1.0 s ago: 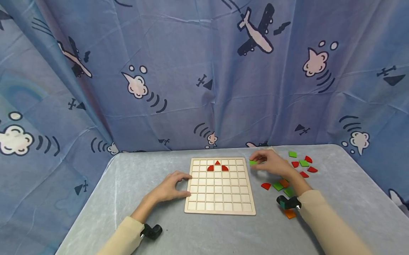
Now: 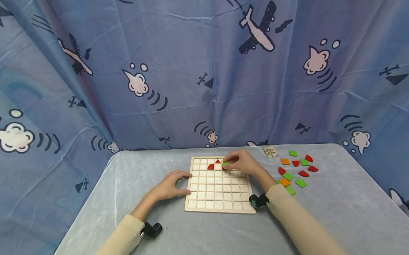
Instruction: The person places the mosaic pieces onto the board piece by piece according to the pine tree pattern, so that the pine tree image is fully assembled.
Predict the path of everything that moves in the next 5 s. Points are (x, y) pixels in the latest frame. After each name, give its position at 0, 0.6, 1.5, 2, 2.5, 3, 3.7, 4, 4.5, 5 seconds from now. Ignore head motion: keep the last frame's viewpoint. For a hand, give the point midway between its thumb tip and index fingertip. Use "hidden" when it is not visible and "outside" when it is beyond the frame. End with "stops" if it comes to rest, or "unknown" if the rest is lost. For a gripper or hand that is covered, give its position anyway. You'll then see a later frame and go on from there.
green square tile: (226, 164) (220, 166) stops
right hand: (230, 164) (224, 166) (222, 167) (222, 166) (223, 165) (232, 161) (258, 161) (270, 161) (288, 164) (291, 176)

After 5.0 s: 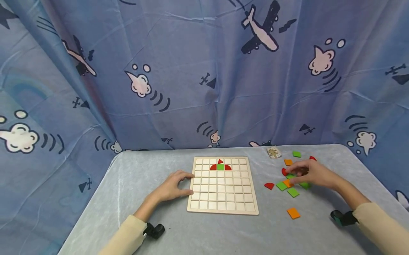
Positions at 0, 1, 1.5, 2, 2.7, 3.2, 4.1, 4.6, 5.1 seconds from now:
orange square tile: (288, 183) (288, 182) (289, 182) (289, 182) (288, 176) (278, 168) (247, 169) (231, 170) (223, 173)
right hand: (294, 177) (293, 183) (293, 182) (294, 182) (293, 174) (284, 166) (254, 168) (238, 168) (231, 170)

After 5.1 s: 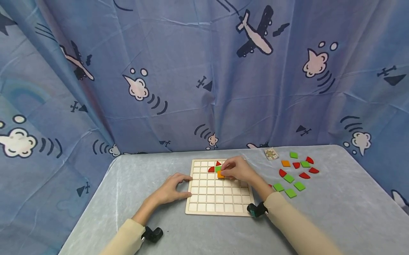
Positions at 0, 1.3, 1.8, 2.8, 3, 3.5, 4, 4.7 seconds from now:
right hand: (228, 172) (227, 173) (228, 163) (224, 161) stops

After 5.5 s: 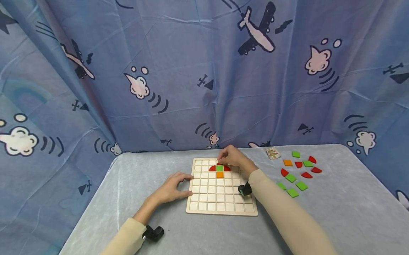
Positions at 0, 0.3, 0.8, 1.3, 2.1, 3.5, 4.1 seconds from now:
right hand: (225, 161) (226, 161) (225, 161) (227, 157) (260, 156) (295, 175) (294, 179)

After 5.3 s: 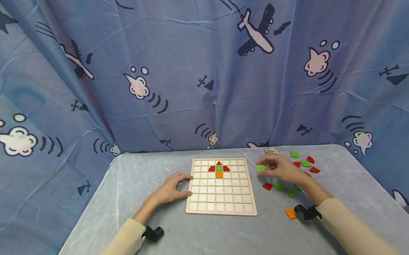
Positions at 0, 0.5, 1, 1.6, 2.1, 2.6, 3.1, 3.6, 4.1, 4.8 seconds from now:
green square tile: (261, 168) (247, 168) (232, 170) (217, 174) (213, 174) stops
right hand: (264, 169) (252, 166) (238, 168) (224, 171) (218, 171) (218, 171) (218, 172) (219, 171) (229, 169) (257, 167)

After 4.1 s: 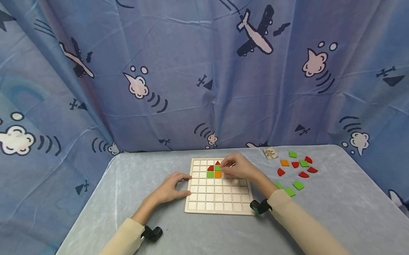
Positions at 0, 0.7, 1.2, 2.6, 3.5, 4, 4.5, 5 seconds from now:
green square tile: (279, 185) (279, 185) (279, 185) (276, 186) (277, 186) (271, 178) (257, 175) (241, 174)
right hand: (228, 168) (255, 167) (281, 171) (279, 187) (280, 188) (274, 177) (261, 175) (246, 171)

